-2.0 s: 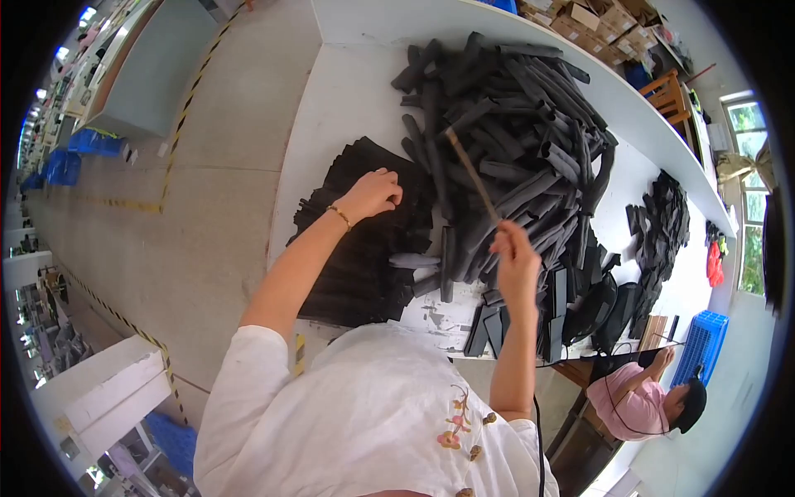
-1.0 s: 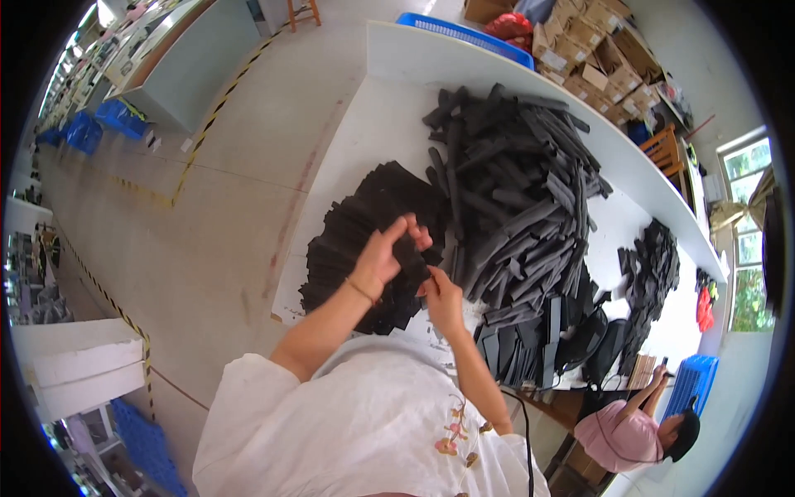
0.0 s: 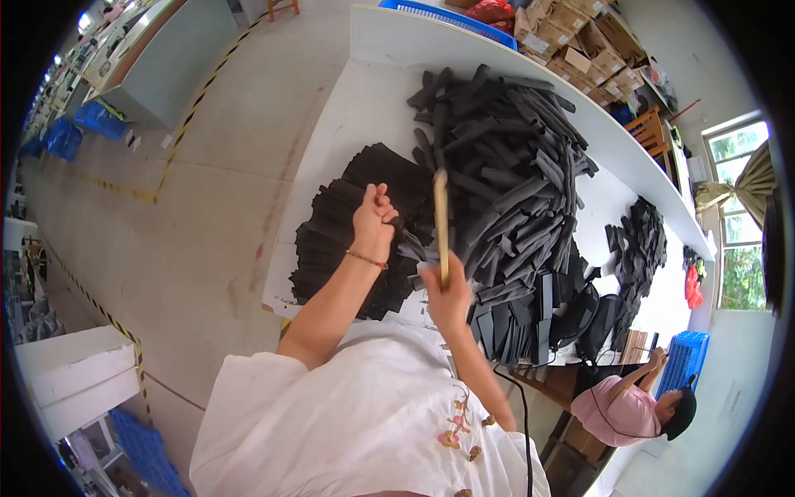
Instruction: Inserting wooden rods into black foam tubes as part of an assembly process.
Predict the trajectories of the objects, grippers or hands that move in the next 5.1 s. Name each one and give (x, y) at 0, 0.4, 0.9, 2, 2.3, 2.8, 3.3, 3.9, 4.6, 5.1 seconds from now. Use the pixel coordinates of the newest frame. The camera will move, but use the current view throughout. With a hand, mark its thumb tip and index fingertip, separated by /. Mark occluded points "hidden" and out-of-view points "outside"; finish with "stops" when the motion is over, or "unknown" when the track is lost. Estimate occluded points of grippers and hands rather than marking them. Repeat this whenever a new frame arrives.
flat wooden rod: (442, 226) (437, 172) (534, 114) (633, 148) (514, 159) (452, 231) (442, 230) (391, 211) (405, 279) (435, 293)
black fabric tube: (407, 245) (443, 234) (463, 226) (541, 177) (540, 168) (539, 153) (539, 153) hidden hidden hidden
long black fabric tube: hidden hidden hidden hidden hidden hidden (404, 202) (396, 226) (389, 241) (381, 222)
left hand: (371, 183)/(385, 187) (451, 233)/(451, 236) (433, 276)/(432, 295) (447, 273)/(450, 277) (393, 197)/(397, 193) (393, 214)/(393, 211) (403, 199)/(401, 194) (401, 219)/(409, 218) (387, 195)/(396, 200) (342, 166)/(358, 172)
right hand: (426, 265)/(436, 257) (445, 217)/(445, 220) (495, 155)/(491, 164) (581, 155)/(575, 165) (529, 206)/(527, 203) (481, 263)/(482, 258) (477, 264)/(478, 257) (411, 261)/(413, 247) (424, 317)/(424, 317) (457, 339)/(455, 340)

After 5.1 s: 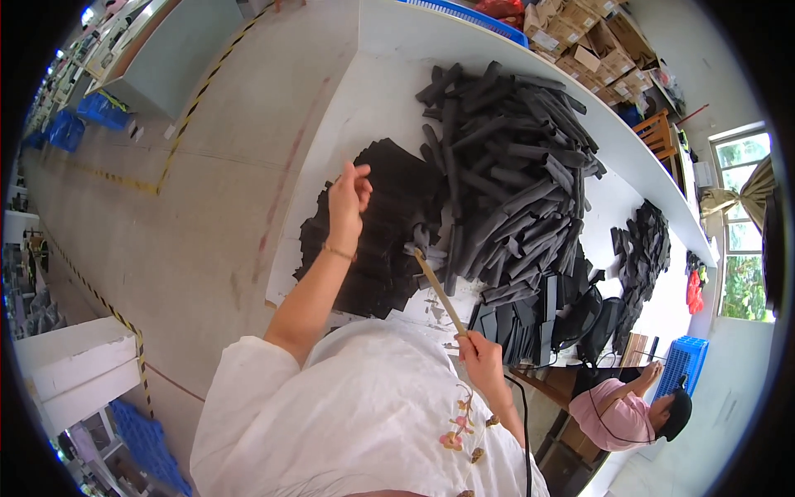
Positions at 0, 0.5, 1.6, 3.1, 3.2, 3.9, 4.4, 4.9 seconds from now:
flat wooden rod: (441, 293) (413, 329) (548, 164) (627, 150) (579, 151) (447, 224) (399, 210) (413, 266)
long black fabric tube: (388, 219) (412, 236) (461, 248) (554, 184) (546, 188) stops
black fabric tube: hidden hidden hidden hidden hidden (417, 190) (404, 224) (402, 232)
left hand: (349, 162)/(365, 168) (409, 185)/(420, 187) (440, 275)/(439, 291) (396, 180)/(396, 174) (399, 185)/(400, 178) (411, 188)/(412, 185) (407, 203)/(416, 203) (402, 193)/(410, 196)
right hand: (462, 340)/(459, 341) (456, 352)/(454, 356) (505, 217)/(501, 217) (599, 184)/(612, 185) (565, 196)/(574, 192) (476, 260)/(476, 252) (426, 256)/(427, 240) (420, 288)/(422, 292)

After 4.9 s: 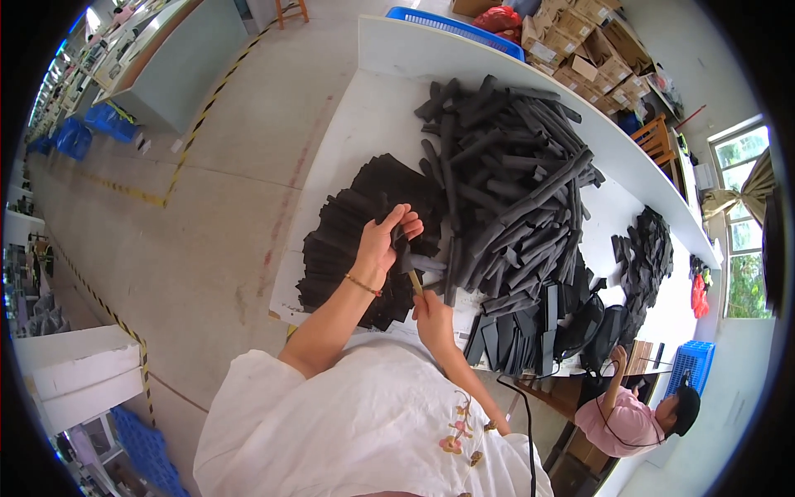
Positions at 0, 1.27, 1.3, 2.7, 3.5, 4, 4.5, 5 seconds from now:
flat wooden rod: (412, 277) (402, 288) (394, 307) (619, 202) (527, 230) (514, 200) (511, 155) (563, 149)
black fabric tube: (400, 244) (382, 254) (381, 253) (522, 236) (456, 280) (478, 256) (556, 175) (584, 187)
left hand: (400, 206)/(408, 208) (374, 213)/(386, 215) (372, 215)/(384, 217) (433, 326)/(428, 340) (459, 235)/(462, 244) (480, 272)/(475, 265) (456, 254)/(451, 238) (445, 250)/(439, 238)
right hand: (419, 298)/(421, 302) (425, 326)/(423, 319) (420, 335)/(417, 327) (570, 223)/(565, 225) (473, 264)/(471, 266) (489, 251)/(487, 249) (536, 183)/(537, 180) (572, 177)/(578, 177)

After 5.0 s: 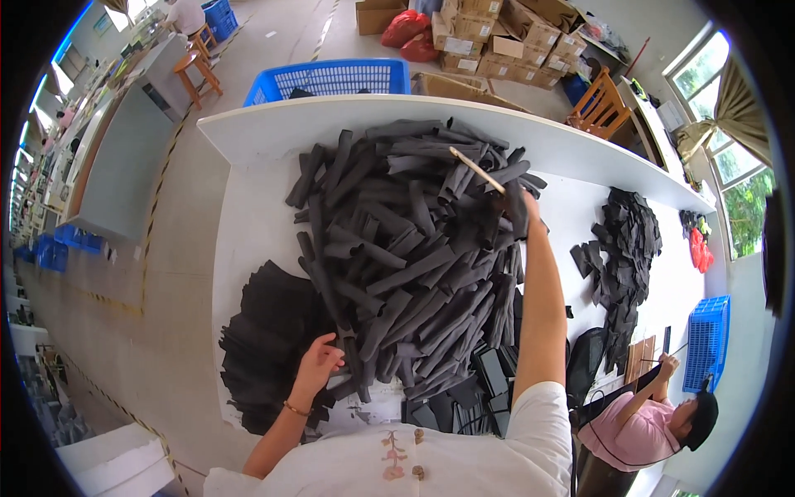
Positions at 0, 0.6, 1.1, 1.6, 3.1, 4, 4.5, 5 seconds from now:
flat wooden rod: (478, 170) (509, 246) (440, 333) hidden hidden hidden hidden hidden
heap of dark gray tubes: (410, 246) (410, 246) (410, 246) (420, 203) (391, 207) (403, 207) (411, 206) (409, 212)
left hand: (339, 353)/(335, 338) (350, 377)/(348, 361) (292, 379)/(296, 372) (298, 370)/(302, 363) (300, 372)/(306, 364) (306, 388)/(312, 382) (308, 376)/(314, 370) (317, 374)/(322, 367)
right hand: (497, 202)/(507, 197) (554, 266)/(558, 253) (463, 333)/(463, 327) (474, 223)/(474, 213) (415, 146)/(418, 142) (498, 272)/(498, 270) (542, 168)/(545, 169) (550, 173)/(550, 171)

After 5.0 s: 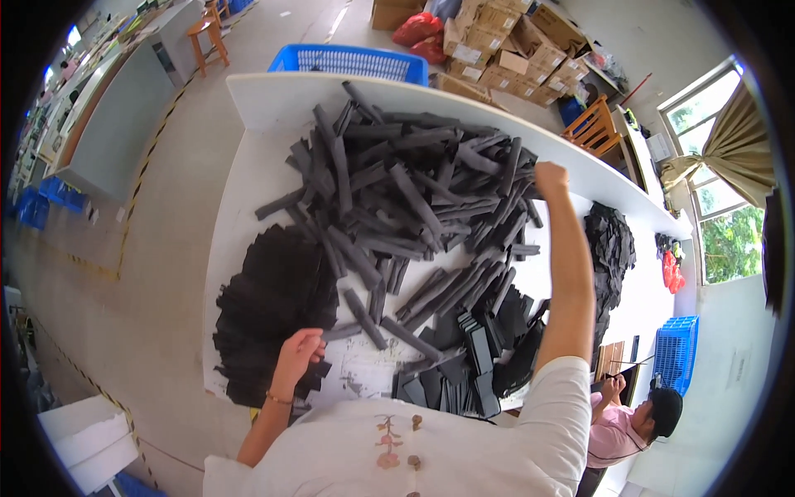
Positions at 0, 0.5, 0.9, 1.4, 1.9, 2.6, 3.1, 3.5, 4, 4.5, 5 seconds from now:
flat wooden rod: hidden (475, 184) (340, 321) (321, 349) (304, 356) (263, 326) (306, 374) (326, 410) (287, 302) (378, 220) (310, 271)
heap of dark gray tubes: (412, 196) (392, 218) stops
black fabric tube: hidden hidden hidden (265, 343) (269, 337) (281, 323) (293, 335) (241, 300) (293, 328) (354, 325) (326, 331)
left hand: (317, 340)/(321, 334) (274, 336)/(277, 326) (250, 346)/(245, 335) (262, 355)/(255, 351) (255, 359)/(251, 351) (263, 339)/(275, 331) (265, 322)/(275, 320) (187, 279)/(200, 276) (251, 302)/(264, 302) (321, 375)/(327, 388) (294, 341)/(294, 333)
right hand: (542, 176)/(542, 175) (523, 205)/(521, 200) (369, 359)/(371, 344) (357, 377)/(357, 364) (364, 369)/(354, 363) (298, 369)/(297, 360) (321, 399)/(321, 399) (357, 439)/(355, 435) (295, 357)/(300, 355) (361, 299)/(362, 304) (299, 332)/(307, 331)

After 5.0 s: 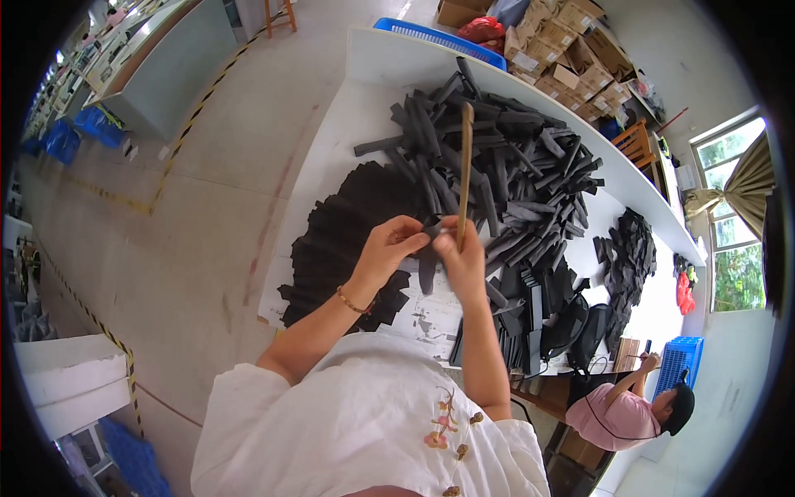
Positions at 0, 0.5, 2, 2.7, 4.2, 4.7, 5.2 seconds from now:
flat wooden rod: (465, 174) (501, 172) (432, 262) (444, 242) (402, 232) (391, 226) (392, 278)
black fabric tube: (430, 252) (455, 246) (473, 205) stops
black fabric tube: hidden hidden hidden hidden (399, 227) (390, 239) (378, 239)
left hand: (425, 240)/(424, 235) (335, 180)/(343, 190) (368, 212)/(368, 208) (387, 223)/(390, 216) (391, 203)/(371, 176) (385, 234)/(394, 235) (378, 212)/(381, 220)
right hand: (441, 228)/(442, 230) (471, 229)/(471, 229) (456, 300)/(457, 292) (467, 279)/(469, 271) (423, 270)/(418, 275) (403, 276)/(401, 285) (402, 308)/(397, 310)

